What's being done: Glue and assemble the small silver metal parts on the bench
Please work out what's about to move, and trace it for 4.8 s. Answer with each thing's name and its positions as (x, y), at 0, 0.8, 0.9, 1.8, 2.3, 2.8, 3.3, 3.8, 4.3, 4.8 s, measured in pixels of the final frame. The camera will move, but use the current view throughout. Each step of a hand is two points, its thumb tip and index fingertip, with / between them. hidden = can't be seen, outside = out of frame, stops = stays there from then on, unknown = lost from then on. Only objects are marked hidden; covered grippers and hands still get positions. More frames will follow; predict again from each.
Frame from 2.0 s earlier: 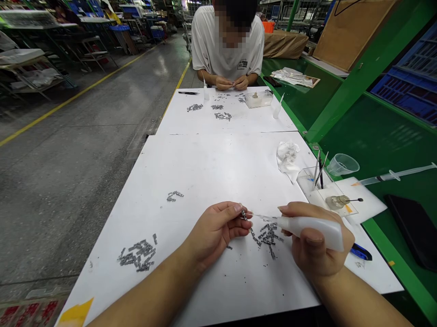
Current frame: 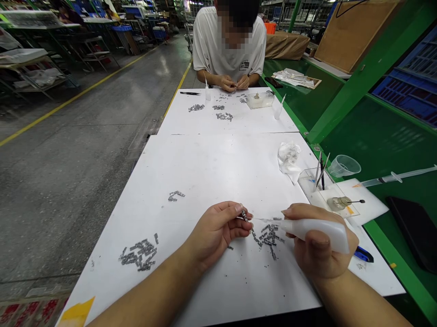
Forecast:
white plastic glue bottle: (315, 232) (338, 222) (337, 210) (264, 185) stops
small silver metal assembly: (243, 214) (243, 215) (243, 215) (231, 202) (231, 201) (232, 205) (235, 207) (239, 207) (241, 208) (246, 211)
small silver metal link: hidden hidden hidden hidden hidden (247, 223) (246, 213) (249, 206) (247, 208) (250, 210)
left hand: (244, 206)/(247, 215) (243, 207)/(246, 216) (243, 207)/(246, 216) (231, 194)/(233, 202) (231, 193)/(232, 201) (234, 197)/(235, 204) (235, 199)/(238, 202) (237, 202)/(240, 203) (239, 202)/(243, 206) (244, 203)/(249, 210)
right hand: (315, 233)/(287, 218) (350, 225)/(303, 209) (344, 208)/(309, 195) (273, 190)/(283, 184) (271, 221)/(271, 228) (251, 220)/(252, 229) (250, 214)/(245, 211) (253, 208)/(252, 209) stops

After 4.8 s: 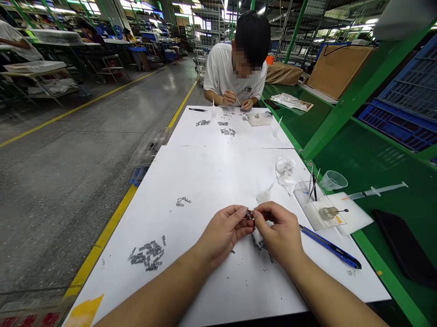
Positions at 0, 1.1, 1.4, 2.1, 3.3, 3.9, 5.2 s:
left hand: (247, 207)/(251, 214) (247, 206)/(250, 211) (247, 206)/(249, 210) (249, 206)/(250, 211) (250, 208)/(249, 212) (243, 202)/(244, 207) (246, 206)/(246, 216)

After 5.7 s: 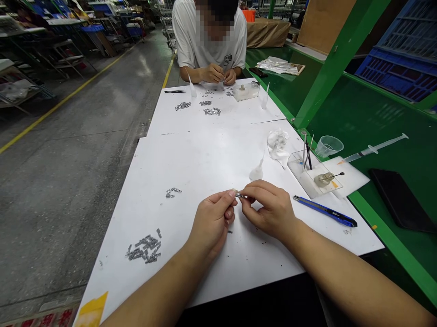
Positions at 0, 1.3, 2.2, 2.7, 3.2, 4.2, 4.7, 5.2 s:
small silver metal assembly: (237, 193) (239, 195) (241, 200) (241, 200) (243, 203) (242, 202) (246, 203) (248, 204)
left hand: (236, 190)/(237, 201) (228, 191)/(235, 189) (239, 201)/(244, 197) (237, 201)/(241, 198) (238, 205)/(243, 202) (238, 206)/(243, 201) (239, 204)/(244, 202) (242, 208)/(248, 207)
right hand: (247, 198)/(239, 199) (251, 197)/(243, 199) (249, 201)/(243, 202) (251, 201)/(243, 200) (251, 205)/(246, 208) (250, 204)/(243, 206) (387, 178)/(392, 168) (342, 169)/(343, 170)

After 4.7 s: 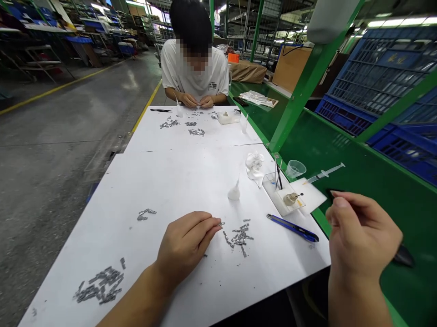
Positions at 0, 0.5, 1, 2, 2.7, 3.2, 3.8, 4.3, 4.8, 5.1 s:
small silver metal assembly: (223, 223) (224, 225) (224, 227) (223, 234) (224, 233) (225, 230) (227, 233) (227, 235) stops
thin metal applicator stick: (297, 196) (297, 195) (249, 236) (302, 206) (297, 197) stops
left hand: (216, 225)/(220, 223) (218, 229)/(224, 228) (218, 231)/(222, 227) (218, 235)/(220, 236) (218, 235)/(223, 235) (221, 234)/(226, 230) (224, 237)/(229, 234) (225, 239)/(229, 230) (224, 238)/(228, 234) (223, 238)/(228, 236)
right hand: (329, 200)/(332, 192) (304, 191)/(305, 192) (263, 239)/(263, 236) (319, 208)/(322, 202) (268, 216)/(264, 205) (234, 234)/(224, 231) (235, 237)/(228, 240) stops

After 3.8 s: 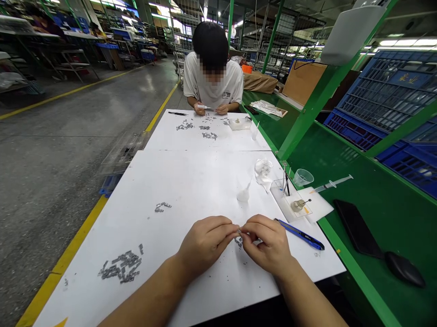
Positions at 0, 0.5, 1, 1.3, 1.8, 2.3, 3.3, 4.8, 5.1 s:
small silver metal assembly: (239, 229) (239, 231) (240, 230) (240, 232) (241, 231) (241, 230) (243, 235) (239, 239) (239, 242)
thin metal applicator stick: (305, 203) (305, 203) (305, 203) (305, 203) (305, 203) (305, 203) (305, 203) (293, 240) (269, 246)
left hand: (236, 232)/(241, 230) (237, 234)/(242, 225) (236, 233)/(241, 229) (235, 233)/(240, 231) (233, 234)/(245, 236) (236, 231)/(243, 229) (239, 237)/(246, 233) (236, 239)/(239, 242) (238, 241)/(240, 241)
right hand: (246, 234)/(240, 235) (249, 235)/(243, 234) (249, 234)/(242, 234) (248, 235)/(242, 236) (245, 240)/(247, 242) (246, 235)/(241, 232) (250, 238)/(244, 233) (294, 245)/(294, 238) (274, 248)/(274, 242)

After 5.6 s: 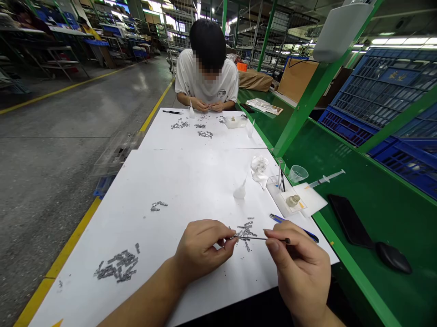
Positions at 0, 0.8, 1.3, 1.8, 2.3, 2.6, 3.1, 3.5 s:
small silver metal assembly: (236, 236) (227, 224) (227, 227) (227, 231) (228, 231) (227, 231) (233, 231) (231, 232)
thin metal applicator stick: (263, 239) (311, 194) (311, 200) (234, 235) (233, 235) (233, 234) (313, 198) (305, 195)
left hand: (234, 236)/(235, 236) (223, 225)/(225, 231) (221, 228)/(222, 235) (221, 231)/(222, 236) (222, 232)/(224, 236) (221, 231)/(223, 237) (226, 230)/(229, 238) (226, 233)/(229, 238)
right hand: (265, 240)/(264, 236) (318, 191)/(319, 194) (308, 199)/(308, 203) (240, 234)/(235, 232) (237, 235)/(233, 232) (238, 234)/(233, 232) (317, 196)/(320, 201) (304, 192)/(305, 193)

